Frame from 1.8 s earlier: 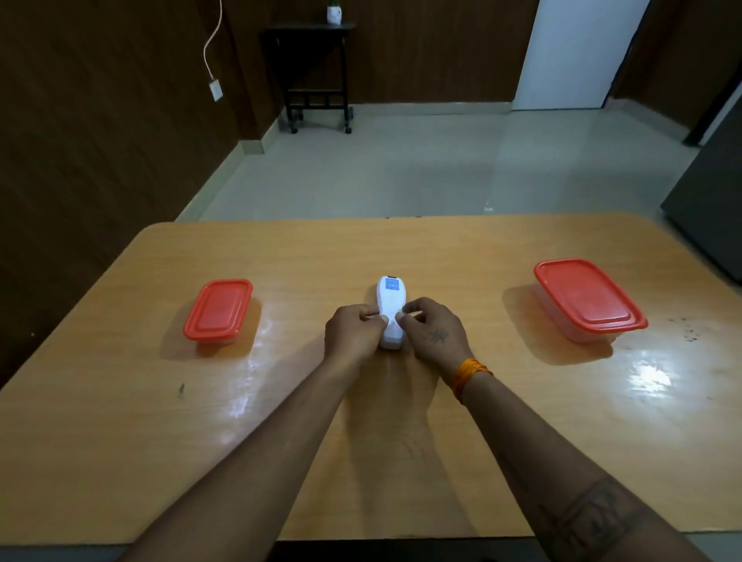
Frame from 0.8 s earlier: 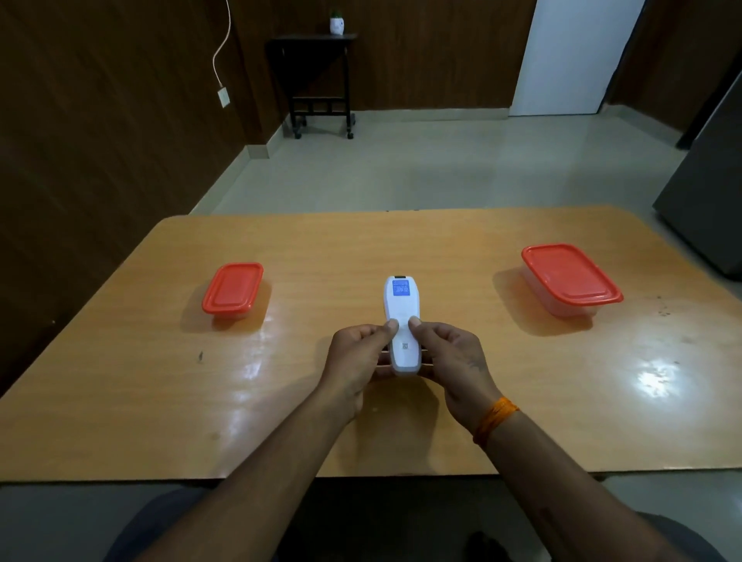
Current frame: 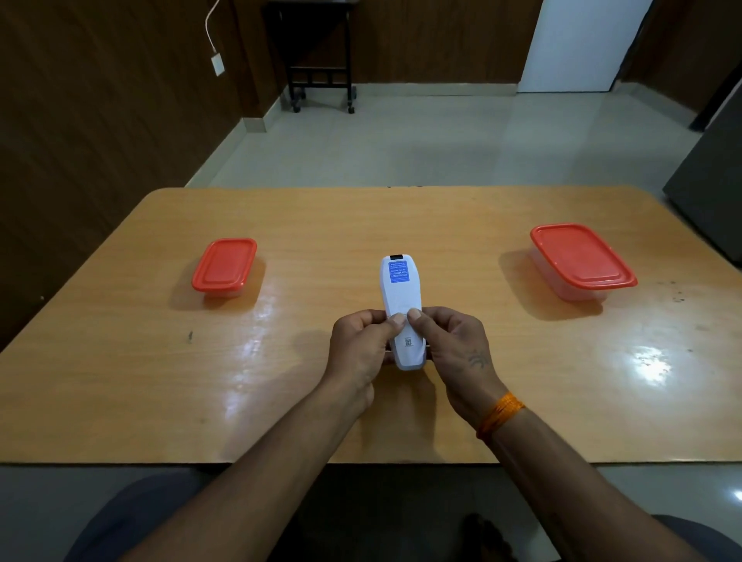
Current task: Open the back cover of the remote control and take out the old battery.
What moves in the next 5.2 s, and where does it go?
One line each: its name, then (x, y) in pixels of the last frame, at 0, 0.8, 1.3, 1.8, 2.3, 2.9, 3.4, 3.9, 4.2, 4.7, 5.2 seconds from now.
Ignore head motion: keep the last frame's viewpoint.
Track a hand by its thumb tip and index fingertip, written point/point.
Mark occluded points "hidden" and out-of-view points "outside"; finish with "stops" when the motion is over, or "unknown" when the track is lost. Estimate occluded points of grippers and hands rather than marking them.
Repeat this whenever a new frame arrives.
white remote control: (402, 306) (404, 306) (384, 301) (387, 321) (386, 328) (386, 329) (388, 324) (389, 325) (391, 326) (385, 329) (382, 329)
white battery cover: (408, 346) (408, 351) (399, 333) (437, 311) (447, 323) (453, 324) stops
blue battery: hidden hidden hidden (395, 341) (388, 345) (383, 344) (381, 336) (379, 328) (378, 324) stops
blue battery: hidden hidden hidden (402, 340) (395, 344) (391, 345) stops
left hand: (400, 316)/(402, 316) (400, 311)/(403, 320) (387, 302)/(386, 316) (391, 310)/(382, 328) (392, 315)/(364, 330) (373, 325)/(373, 321) (379, 334)/(380, 331) (375, 334)/(378, 328) (382, 332)/(381, 322) (372, 333)/(375, 314) (371, 331)/(379, 327)
right hand: (412, 311)/(405, 317) (413, 307)/(403, 324) (374, 341)/(407, 321) (421, 315)/(447, 304) (430, 329)/(460, 328) (388, 353)/(403, 319) (383, 364)/(392, 328) (385, 361)/(396, 334) (380, 366)/(391, 341) (396, 348)/(387, 342) (388, 335)/(387, 331)

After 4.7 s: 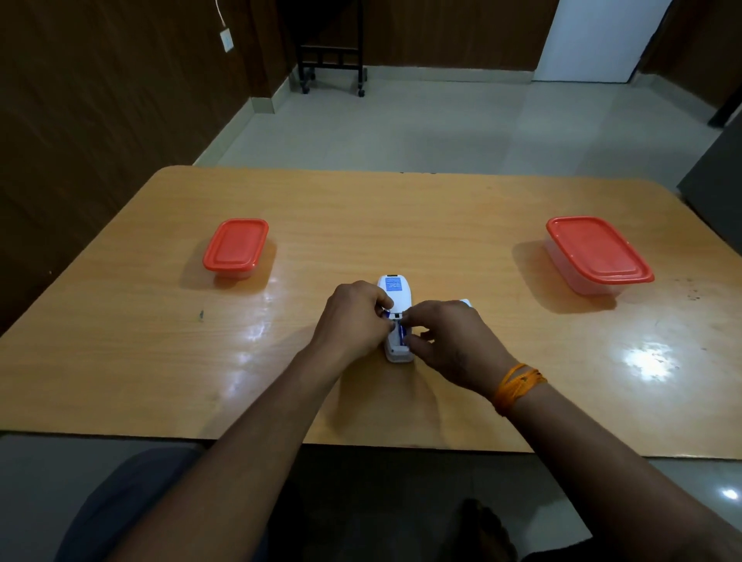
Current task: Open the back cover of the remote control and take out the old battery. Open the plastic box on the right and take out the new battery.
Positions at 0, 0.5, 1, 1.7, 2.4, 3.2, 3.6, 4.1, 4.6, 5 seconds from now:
blue battery: (384, 313) (384, 312) (386, 313) (385, 312) (464, 363) (472, 359) hidden hidden hidden hidden
blue battery: (402, 333) (401, 333) (399, 333) (456, 344) (514, 355) (502, 365) (507, 378) stops
large clear plastic box: (590, 271) (590, 271) (590, 271) (590, 271) (590, 271) (590, 271) (590, 271) (590, 271) (590, 268) (556, 283)
large red lid: (598, 249) (598, 249) (598, 249) (598, 249) (598, 249) (598, 249) (598, 249) (598, 249) (601, 247) (570, 257)
left hand: (384, 319)/(387, 300) (382, 317)/(391, 312) (381, 320)/(395, 316) (385, 320)/(387, 299) (469, 365)/(471, 353) (479, 355)/(470, 348) (488, 343)/(481, 327) (603, 304)/(558, 262) (663, 286)/(587, 248) (602, 310)/(527, 242)
right hand: (408, 334)/(399, 328) (401, 321)/(399, 317) (407, 338)/(400, 328) (400, 340)/(404, 335) (520, 362)/(521, 360) (496, 359)/(509, 371) (517, 346)/(523, 357) (634, 292)/(653, 289) (619, 304)/(641, 269) (606, 289)/(608, 275)

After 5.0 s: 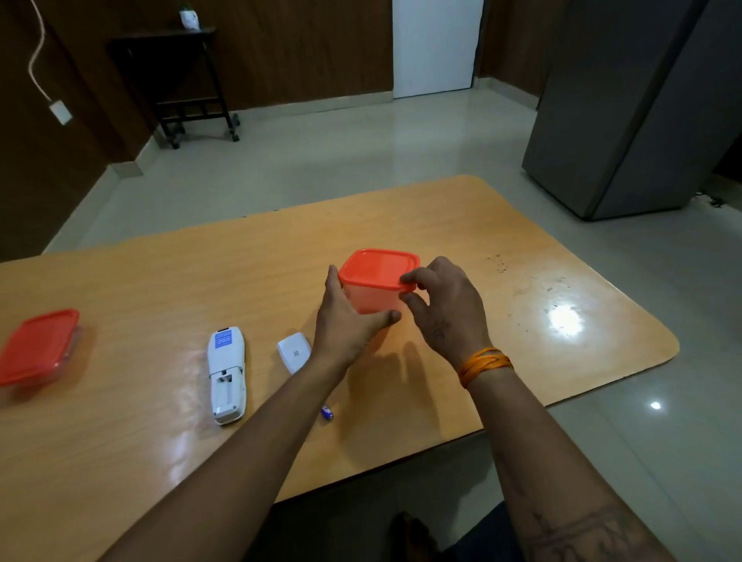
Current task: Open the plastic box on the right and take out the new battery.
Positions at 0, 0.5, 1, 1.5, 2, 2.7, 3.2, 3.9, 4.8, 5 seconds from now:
blue battery: hidden hidden hidden hidden (304, 406) (304, 406) (304, 406) (304, 400) (344, 304) (346, 305)
blue battery: (327, 413) (327, 413) (327, 413) (327, 413) (327, 413) (327, 413) (320, 408) (310, 403) (364, 285) (374, 294)
large clear plastic box: (376, 294) (347, 318) (348, 312) (352, 311) (371, 301) (372, 299) (372, 296) (368, 301) stops
large red lid: (378, 268) (348, 293) (337, 284) (365, 278) (456, 248) (465, 308) (456, 319) stops
left hand: (404, 312)/(336, 264) (381, 330)/(302, 289) (373, 334)/(303, 285) (385, 332)/(308, 288) (398, 332)/(338, 297) (377, 325)/(314, 301) (367, 322)/(315, 289) (307, 401)/(286, 414) (341, 316)/(329, 322) (357, 300)/(344, 295)
right hand: (406, 291)/(407, 277) (361, 321)/(361, 301) (365, 285)/(368, 286) (391, 290)/(392, 281) (464, 259)/(471, 276) (494, 303)/(496, 298) (478, 299)/(491, 291) (320, 402)/(338, 390) (372, 296)/(382, 306) (382, 302)/(396, 303)

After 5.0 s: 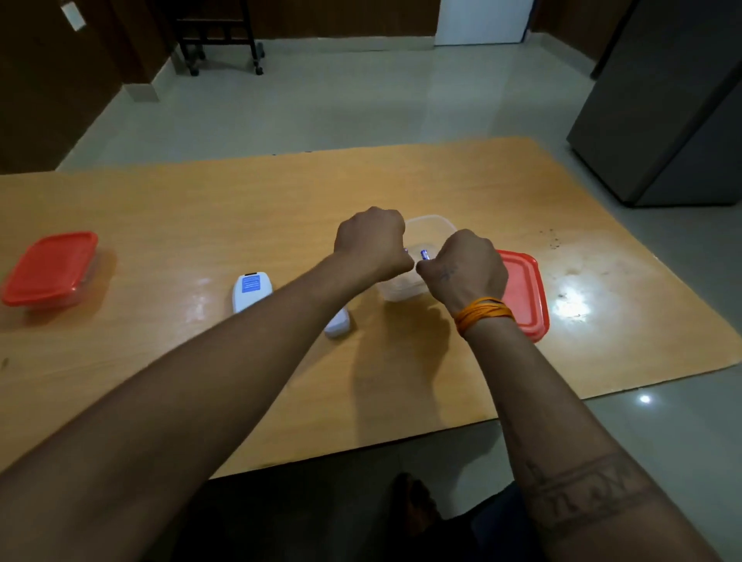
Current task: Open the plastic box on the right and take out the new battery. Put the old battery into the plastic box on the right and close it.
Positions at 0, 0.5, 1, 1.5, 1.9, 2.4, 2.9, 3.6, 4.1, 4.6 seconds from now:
blue battery: (425, 255) (442, 260) (460, 264) (460, 264) (460, 264) (460, 264) hidden hidden hidden hidden
large clear plastic box: (419, 255) (419, 255) (419, 255) (419, 255) (419, 255) (419, 255) (419, 255) (419, 255) (408, 270) (401, 274)
large red lid: (518, 294) (518, 294) (518, 294) (516, 296) (562, 243) (444, 231) (428, 240) (415, 251) (414, 242) (405, 251)
left hand: (400, 259)/(388, 252) (395, 251)/(388, 249) (479, 299)/(481, 287) (490, 316)/(470, 297) (509, 277)/(494, 261) (384, 225)/(386, 225) (382, 213)/(383, 214) (373, 234)/(372, 242) (378, 233)/(383, 247) (363, 214)/(375, 268)
right hand: (427, 265)/(443, 268) (431, 264)/(444, 270) (494, 270)/(502, 262) (526, 295)/(541, 308) (559, 237)/(564, 252) (481, 252)/(475, 228) (445, 252)/(459, 261) (435, 259)/(447, 274) (449, 222)/(423, 268) (445, 221)/(413, 269)

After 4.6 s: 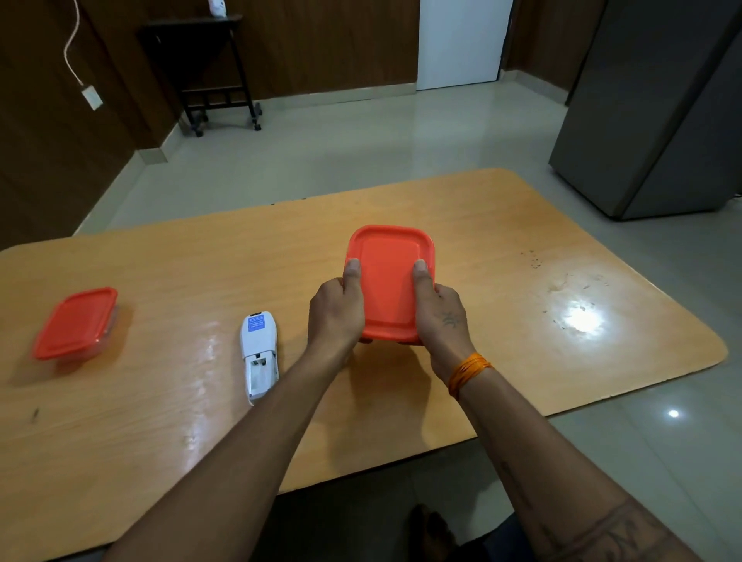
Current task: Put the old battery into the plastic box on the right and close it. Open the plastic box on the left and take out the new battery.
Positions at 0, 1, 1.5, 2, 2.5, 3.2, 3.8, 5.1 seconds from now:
large clear plastic box: (390, 304) (387, 333) (403, 326) (407, 288) (468, 228) (502, 185) stops
large red lid: (390, 283) (387, 322) (403, 313) (406, 269) (468, 207) (502, 168) stops
left hand: (351, 253)/(366, 299) (364, 238)/(353, 292) (376, 250)/(375, 296) (366, 269)/(365, 291) (446, 232)/(440, 222) (499, 182)/(485, 180) (481, 182)/(469, 176) (25, 386)/(38, 370)
right hand: (423, 254)/(402, 298) (417, 254)/(414, 307) (433, 239)/(431, 292) (446, 264)/(439, 277) (502, 226)/(501, 217) (531, 180)/(531, 171) (551, 183)/(556, 170) (121, 365)/(116, 346)

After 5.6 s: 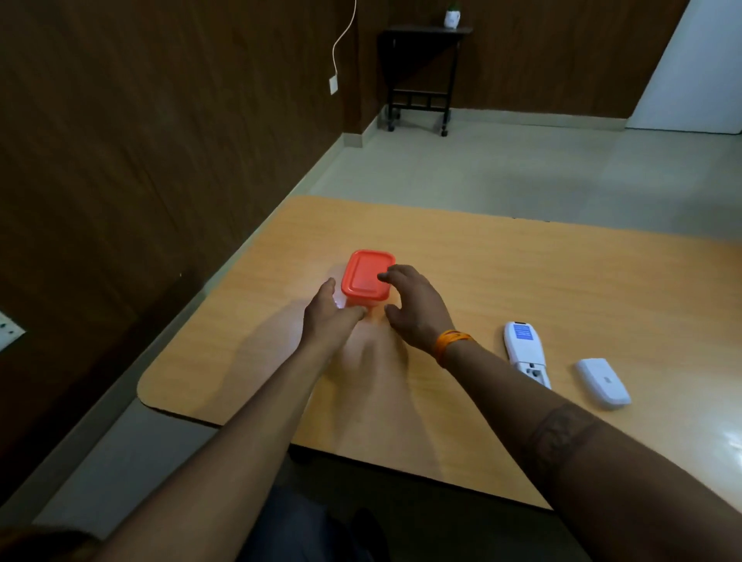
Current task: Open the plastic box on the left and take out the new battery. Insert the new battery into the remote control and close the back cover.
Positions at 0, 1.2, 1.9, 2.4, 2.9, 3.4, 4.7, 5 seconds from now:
small clear plastic box: (366, 294) (375, 323) (372, 347) (373, 338) (354, 330) stops
small red lid: (368, 275) (383, 304) (381, 340) (406, 325) (436, 326) (414, 347) stops
red battery: hidden hidden hidden (389, 337) (374, 321) (373, 321) hidden (394, 321)
left hand: (365, 306)/(330, 278) (399, 341)/(350, 290) (399, 360)/(360, 325) (386, 365)/(344, 321) (370, 369)/(315, 334) (364, 380)/(295, 322) (364, 378)/(295, 323) (380, 372)/(336, 326)
right hand: (392, 307)/(383, 274) (389, 320)/(391, 309) (397, 339)/(395, 340) (418, 333)/(412, 320) (451, 296)/(456, 285) (424, 306)/(431, 295) (357, 311)/(362, 312) (397, 303)/(395, 310)

